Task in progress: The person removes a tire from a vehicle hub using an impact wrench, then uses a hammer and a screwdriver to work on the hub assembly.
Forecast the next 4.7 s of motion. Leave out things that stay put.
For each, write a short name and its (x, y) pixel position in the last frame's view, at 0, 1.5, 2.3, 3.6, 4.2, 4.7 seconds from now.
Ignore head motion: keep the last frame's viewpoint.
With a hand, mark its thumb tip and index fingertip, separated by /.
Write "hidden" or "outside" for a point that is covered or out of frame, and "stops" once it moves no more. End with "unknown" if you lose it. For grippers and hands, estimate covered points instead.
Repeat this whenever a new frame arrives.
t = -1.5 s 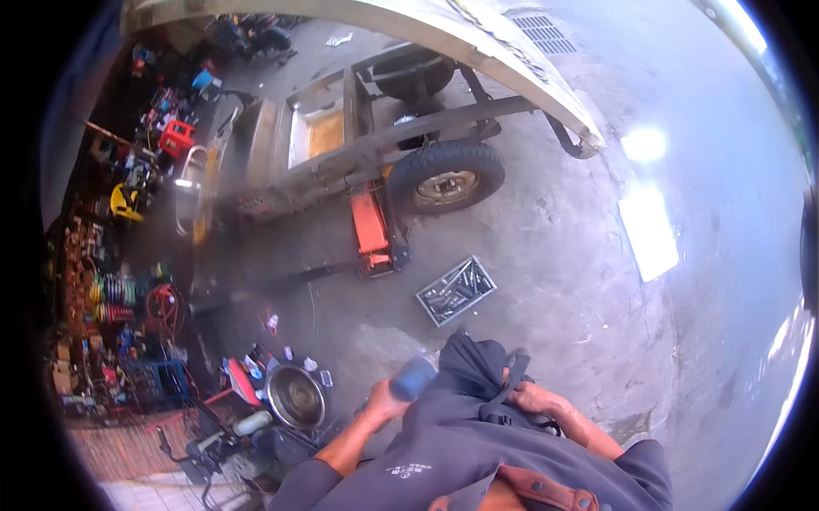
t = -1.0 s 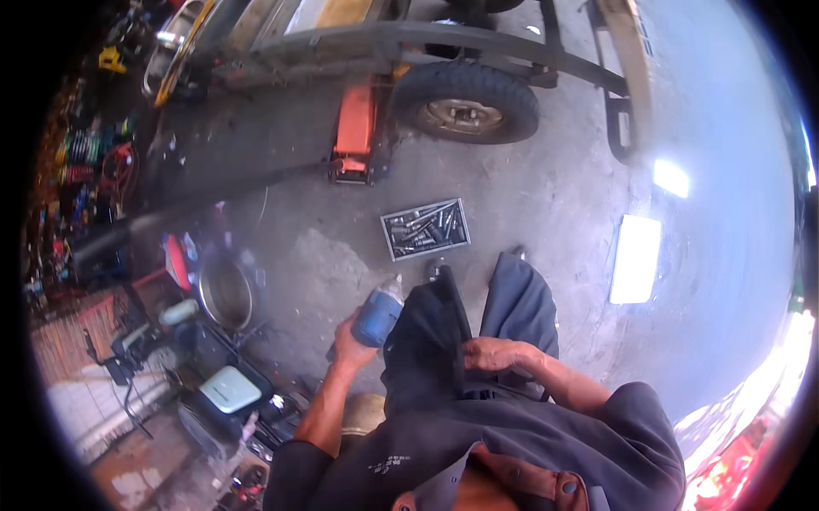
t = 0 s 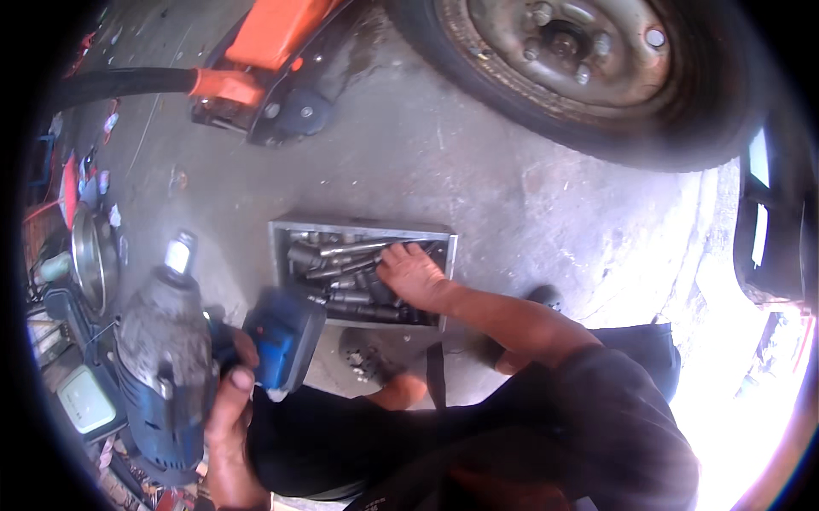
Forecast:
blue cordless impact wrench: (192, 364) (310, 306) (407, 173) (436, 115) (474, 115) (444, 145)
long steel socket: hidden (363, 180) (497, 79) (513, 29) (534, 35) (501, 61)
left hand: (247, 377)/(223, 304) (336, 307)/(314, 276) (451, 195)/(443, 181) (475, 134)/(464, 118) (505, 132)/(494, 119) (484, 164)/(478, 156)
right hand: (398, 278)/(391, 269) (363, 125)/(359, 134) (497, 62)/(489, 66) (512, 17)/(491, 17) (560, 23)/(529, 10) (524, 35)/(501, 28)

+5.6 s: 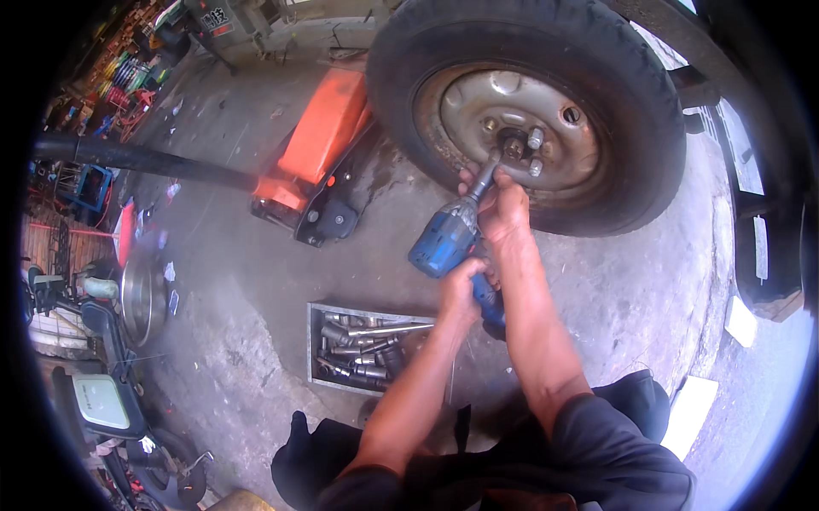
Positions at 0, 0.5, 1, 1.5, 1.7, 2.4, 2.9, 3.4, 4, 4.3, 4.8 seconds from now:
blue cordless impact wrench: (450, 245) (467, 233) (465, 238) (401, 301) (406, 304) (471, 246) (503, 249) (498, 245) (428, 318) (390, 340) (382, 314)
long steel socket: (484, 180) (488, 168) (489, 166) (424, 255) (430, 257) (523, 192) (530, 179) (530, 175) (446, 255) (403, 294) (396, 254)
chrome lug nut: (535, 167) (535, 167) (535, 167) (535, 167) (535, 167) (535, 167) hidden hidden hidden hidden (427, 267)
left hand: (485, 258)/(486, 253) (502, 245)/(500, 238) (492, 245)/(489, 234) (420, 301)/(418, 295) (429, 306)/(426, 299) (487, 277)/(481, 271) (522, 262)/(517, 243) (520, 256)/(514, 248) (466, 321)/(459, 313) (430, 342)/(416, 330) (413, 316)/(407, 307)
right hand: (499, 166)/(481, 160) (503, 154)/(487, 154) (539, 267)/(547, 252) (504, 259)/(506, 251) (494, 253)/(495, 251) (474, 264)/(477, 252) (553, 223)/(546, 225) (550, 169)/(534, 167) (452, 222)/(451, 230) (430, 258)/(428, 258) (432, 252)/(432, 250)

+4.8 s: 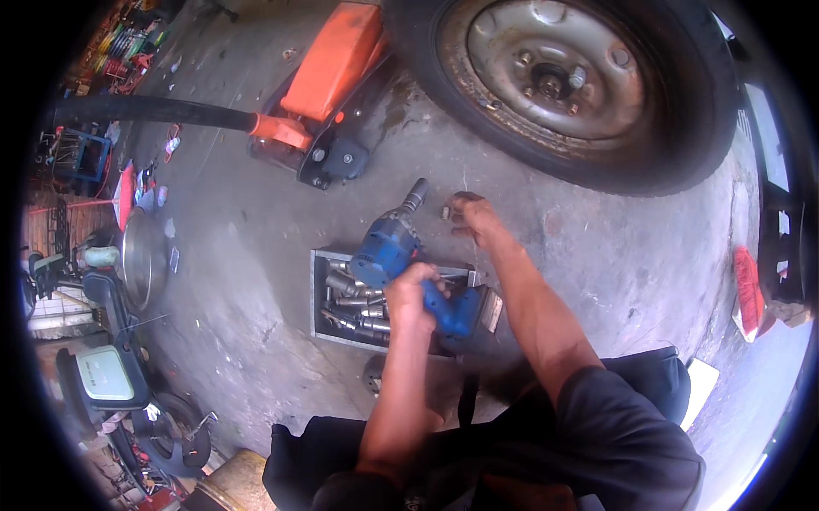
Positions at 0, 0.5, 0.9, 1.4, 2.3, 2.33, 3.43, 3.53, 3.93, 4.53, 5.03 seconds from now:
blue cordless impact wrench: (399, 262) (486, 203) (533, 186) (481, 187) (514, 182) (513, 185) (379, 312) (379, 317) (388, 320) stops
long steel socket: (416, 194) (536, 117) (570, 93) (567, 96) (561, 101) (560, 111) (423, 261) (419, 266) stops
tire on steel rim: (554, 72) (554, 72) (554, 72) (554, 72) (554, 72) (554, 72) (554, 72) (554, 72) (557, 69) (531, 103) (522, 118)
left hand: (432, 265)/(424, 254) (525, 225)/(520, 208) (554, 205)/(545, 190) (496, 199)/(488, 185) (542, 206)/(536, 195) (538, 211)/(531, 200) (377, 322)/(376, 298) (380, 325)/(382, 302) outside outside (310, 3)/outside
right hand: (452, 196)/(451, 195) (576, 113)/(542, 109) (589, 98)/(563, 96) (565, 106)/(551, 102) (585, 85)/(563, 80) (582, 87)/(561, 83) (593, 207)/(578, 203) (635, 210)/(615, 201) (680, 179)/(669, 159) (657, 209)/(649, 186) (652, 194)/(634, 192)

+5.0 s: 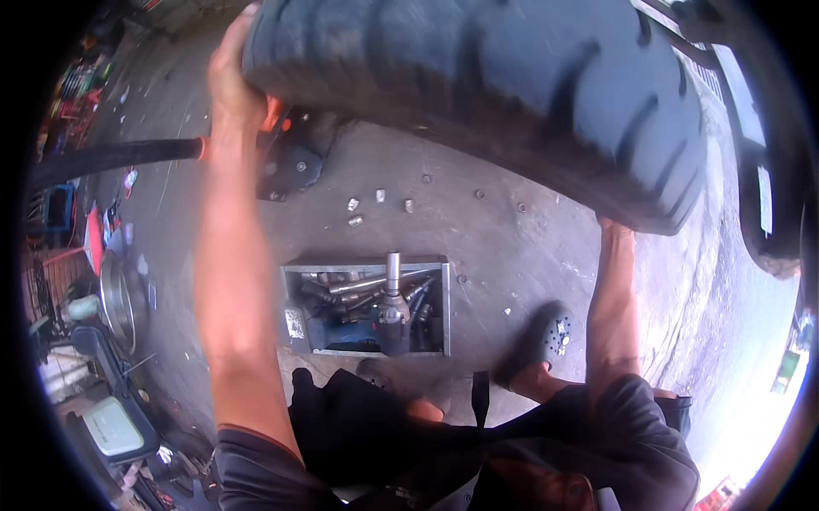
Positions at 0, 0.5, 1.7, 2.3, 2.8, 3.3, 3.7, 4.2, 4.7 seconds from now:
tire on steel rim: (480, 102) (635, 206) (625, 269) (617, 251) (629, 243) stops
left hand: (236, 16)/(263, 1) (619, 70)/(550, 26) (511, 293)/(485, 256) (563, 281)/(537, 274) (529, 276)/(519, 246) (367, 324)/(360, 298) (364, 336)/(351, 308) (369, 330)/(363, 297) (375, 333)/(370, 303)
right hand: (626, 163)/(605, 162) (747, 293)/(734, 225) (725, 338)/(719, 319) (702, 280)/(686, 281) (692, 225)/(695, 210) (626, 147)/(627, 132) (562, 220)/(563, 208) (580, 175)/(580, 163) outside

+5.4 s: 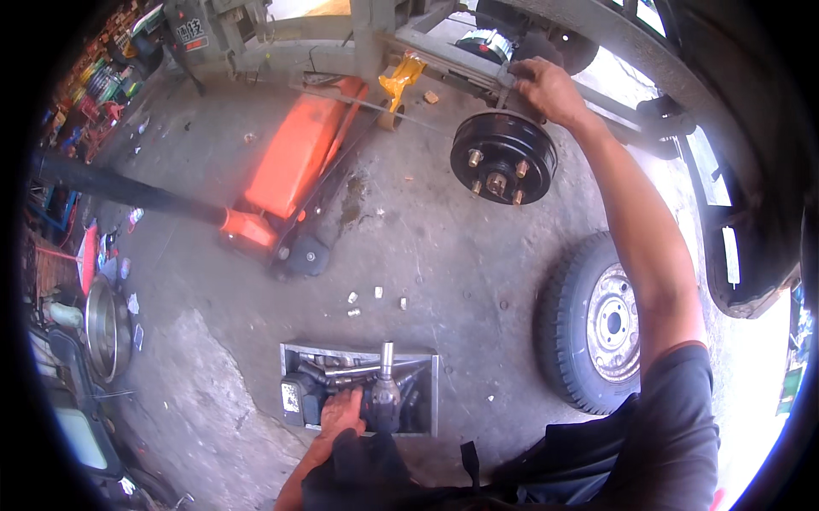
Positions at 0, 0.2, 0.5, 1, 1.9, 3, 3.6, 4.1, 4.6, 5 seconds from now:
left hand: (364, 417)/(358, 390) (359, 416)/(352, 386) (312, 353)/(292, 329) (333, 357)/(315, 337) (313, 356)/(306, 343) stops
right hand: (516, 75)/(517, 61) (515, 83)/(523, 70) (522, 97)/(526, 83) (519, 78)/(527, 73) (543, 83)/(553, 69) (547, 68)/(550, 48) (559, 105)/(562, 93) (559, 98)/(559, 105) (561, 111)/(560, 118) (552, 103)/(557, 93)

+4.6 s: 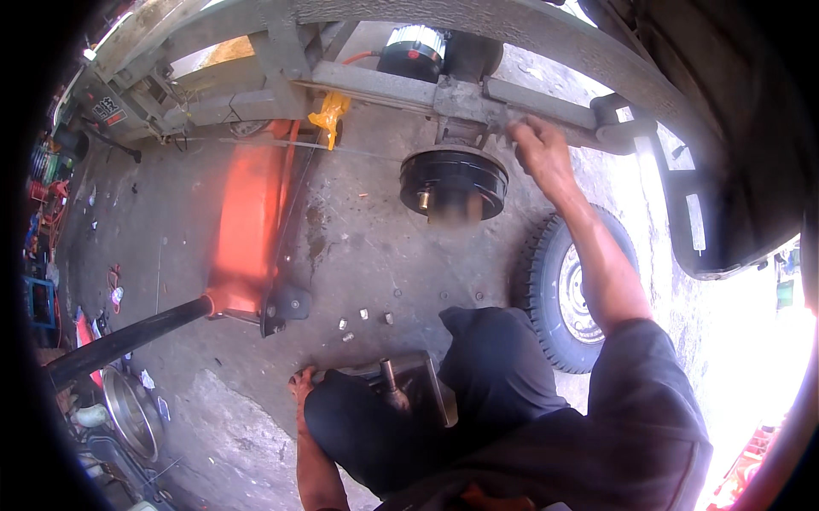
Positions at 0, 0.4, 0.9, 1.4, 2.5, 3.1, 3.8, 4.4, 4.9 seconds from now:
right hand: (508, 127)/(508, 130) (498, 117)/(502, 100) (499, 114)/(507, 109) (498, 116)/(508, 105) (464, 97)/(469, 92) (473, 103)/(474, 93) (457, 112)/(465, 100) (461, 113)/(467, 100) (465, 105)/(471, 93)

